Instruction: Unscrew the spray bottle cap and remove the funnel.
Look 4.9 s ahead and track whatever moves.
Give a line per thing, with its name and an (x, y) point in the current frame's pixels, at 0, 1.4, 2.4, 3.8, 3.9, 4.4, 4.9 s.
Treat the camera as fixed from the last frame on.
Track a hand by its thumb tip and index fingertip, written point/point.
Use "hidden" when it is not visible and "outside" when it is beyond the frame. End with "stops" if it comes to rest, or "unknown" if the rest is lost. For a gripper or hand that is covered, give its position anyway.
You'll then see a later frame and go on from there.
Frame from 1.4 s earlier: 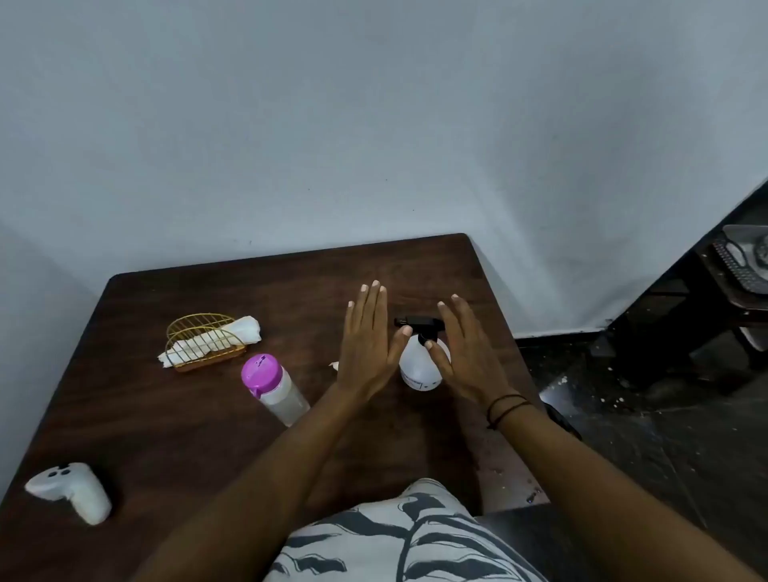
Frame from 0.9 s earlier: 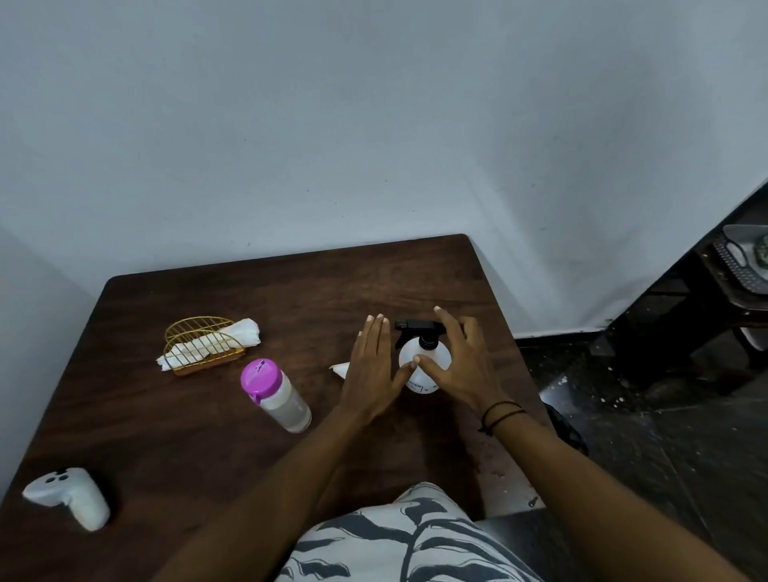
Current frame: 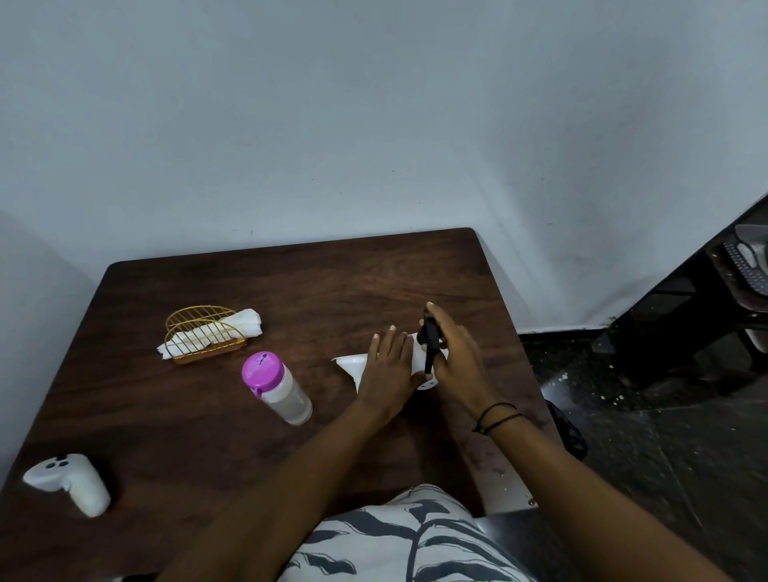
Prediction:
black spray head with dip tube: (430, 336) (435, 328) (436, 321) (477, 273) (502, 251) (479, 273) (466, 333)
right hand: (433, 349)/(431, 308) (410, 344)/(435, 312) (421, 337)/(438, 306) (450, 285)/(463, 270) (470, 267)/(481, 257) (463, 288)/(487, 272) (472, 351)/(480, 339)

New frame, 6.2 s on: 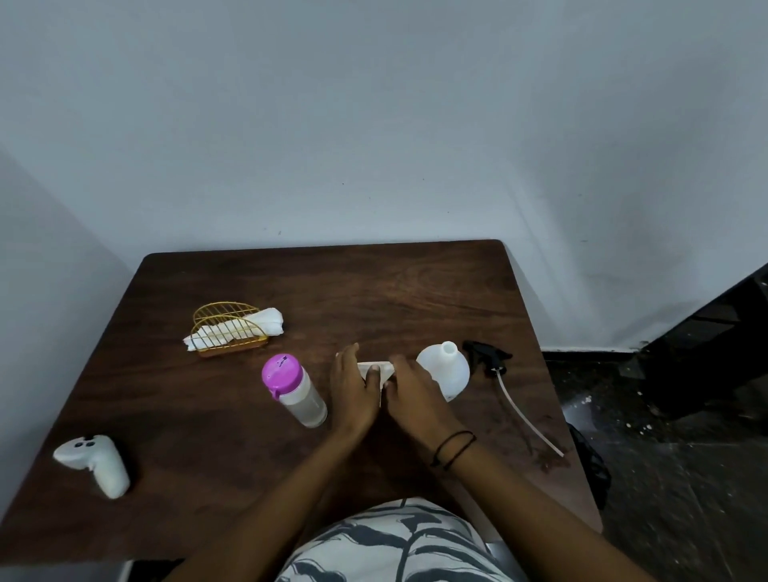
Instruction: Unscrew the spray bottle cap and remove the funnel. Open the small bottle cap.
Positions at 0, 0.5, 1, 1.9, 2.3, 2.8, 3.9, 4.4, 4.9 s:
white plastic funnel: (377, 371) (378, 366) (407, 302) (454, 328) (453, 330) (463, 328) stops
left hand: (371, 367)/(354, 345) (360, 356)/(360, 355) (379, 304)/(376, 292) (422, 316)/(431, 317) (423, 321)/(429, 323) (362, 298)/(372, 295) (300, 393)/(281, 370) (294, 391)/(276, 367) (295, 403)/(276, 366)
right hand: (389, 375)/(387, 366) (392, 366)/(387, 363) (437, 303)/(433, 283) (485, 332)/(477, 315) (491, 330)/(488, 318) (382, 312)/(372, 309) (256, 390)/(269, 357) (255, 396)/(274, 333) (253, 407)/(271, 333)

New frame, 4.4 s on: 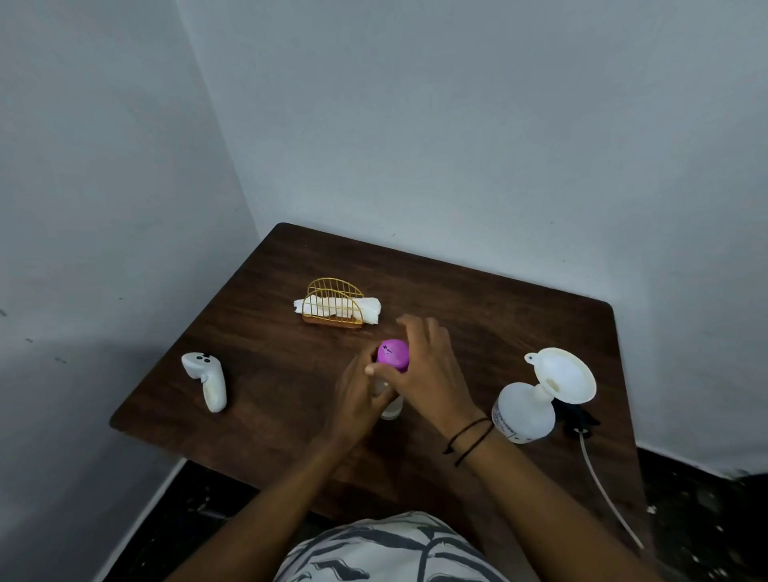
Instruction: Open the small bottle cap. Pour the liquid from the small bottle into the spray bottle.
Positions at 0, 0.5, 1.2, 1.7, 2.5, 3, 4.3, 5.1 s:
slim clear bottle: (388, 391) (389, 387) (390, 387) (393, 385) (393, 386) (391, 385) (399, 372) (563, 427)
purple bottle cap: (392, 353) (390, 355) (391, 356) (394, 354) (395, 354) (400, 343) (423, 391) (435, 391)
left hand: (395, 377)/(382, 350) (385, 388)/(378, 350) (386, 385)/(376, 347) (395, 379)/(379, 339) (402, 377)/(374, 349) (402, 380)/(381, 339) (417, 378)/(395, 354) (567, 409)/(553, 376)
right hand: (367, 368)/(395, 319) (364, 376)/(396, 318) (369, 376)/(398, 315) (374, 370)/(405, 321) (374, 372)/(402, 326) (384, 359)/(409, 320) (398, 399)/(406, 374) (535, 429)/(574, 397)

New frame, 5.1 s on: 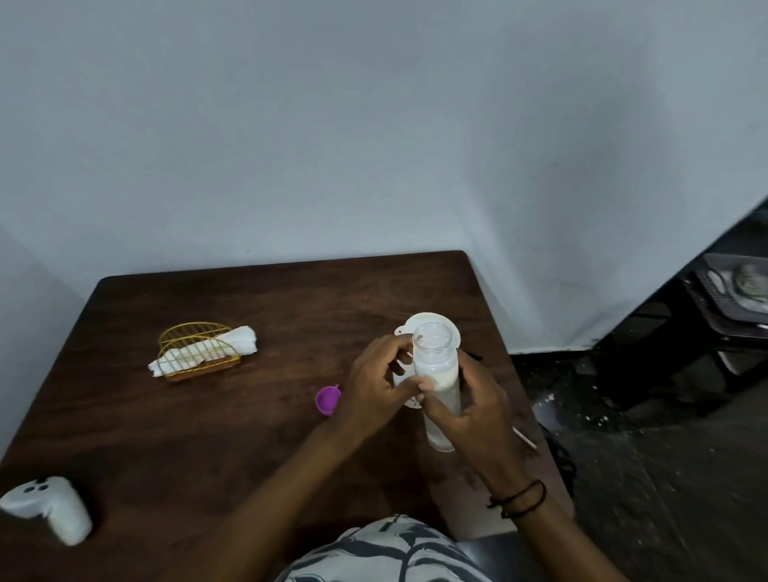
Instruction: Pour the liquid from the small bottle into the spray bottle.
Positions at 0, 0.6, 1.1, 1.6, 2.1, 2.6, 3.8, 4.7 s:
slim clear bottle: (439, 386) (482, 407) (488, 402) (497, 410) (499, 411) stops
left hand: (433, 372)/(419, 344) (400, 326)/(402, 345) (401, 329)/(404, 347) stops
right hand: (420, 397)/(443, 354) (456, 399)/(468, 366) (460, 394)/(475, 370) (463, 393)/(476, 369) (463, 395)/(481, 373) stops

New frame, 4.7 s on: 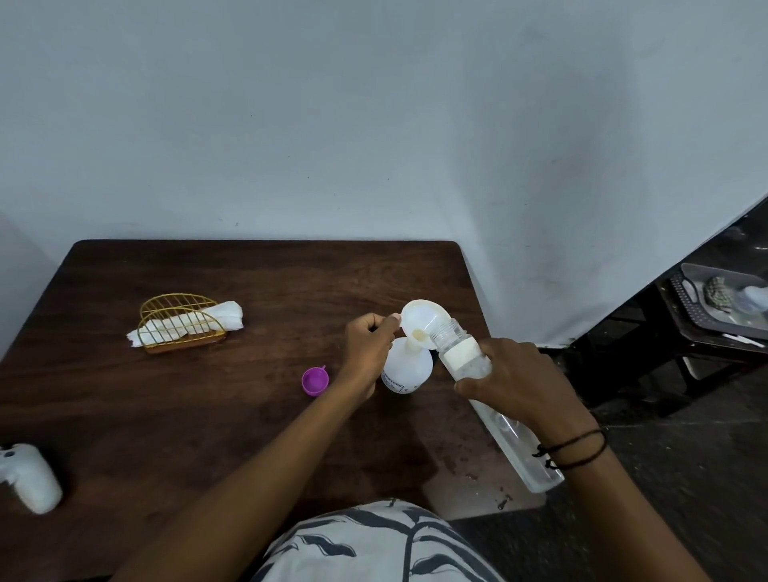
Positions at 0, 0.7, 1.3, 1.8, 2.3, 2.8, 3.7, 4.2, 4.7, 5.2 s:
slim clear bottle: (490, 401) (489, 401) (491, 401) (492, 399) (494, 398) (494, 399) (495, 394) (473, 354) (470, 341) (464, 336)
right hand: (453, 380)/(473, 362) (453, 380)/(472, 356) (455, 377)/(473, 356) (455, 379)/(473, 353) (455, 377)/(474, 350) (454, 375)/(473, 348) (459, 364)/(480, 356) (464, 367)/(475, 344) (468, 352)/(470, 319) (477, 339)/(472, 318)

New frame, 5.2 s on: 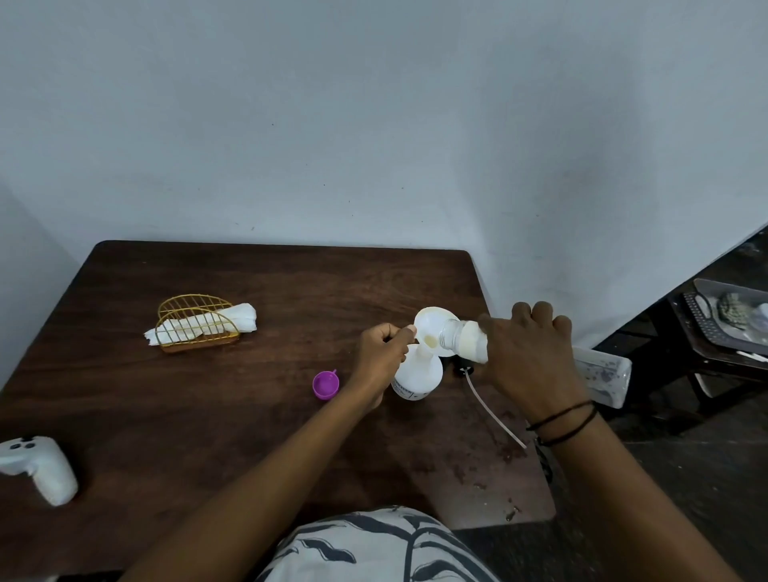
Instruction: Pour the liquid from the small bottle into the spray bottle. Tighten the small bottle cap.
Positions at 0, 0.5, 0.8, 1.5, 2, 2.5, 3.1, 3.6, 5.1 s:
slim clear bottle: (476, 343) (483, 348) (476, 358) (449, 369) (392, 384) (364, 383) (358, 380) stops
purple bottle cap: (325, 384) (336, 364) (343, 351) (361, 318) (371, 298) (352, 301) stops
left hand: (408, 327)/(407, 349) (373, 347)/(364, 355) (343, 394)/(337, 371) (363, 317)/(352, 300) (375, 304)/(357, 300) (362, 295)/(364, 282) (333, 296)/(345, 286) (354, 295)/(345, 277) (355, 297)/(348, 292)
right hand: (490, 346)/(485, 325) (490, 371)/(500, 345) (467, 372)/(486, 342) (426, 375)/(455, 340) (366, 368)/(390, 340) (342, 362)/(353, 328) (337, 360)/(351, 323) (343, 350)/(354, 320) (347, 352)/(352, 321)

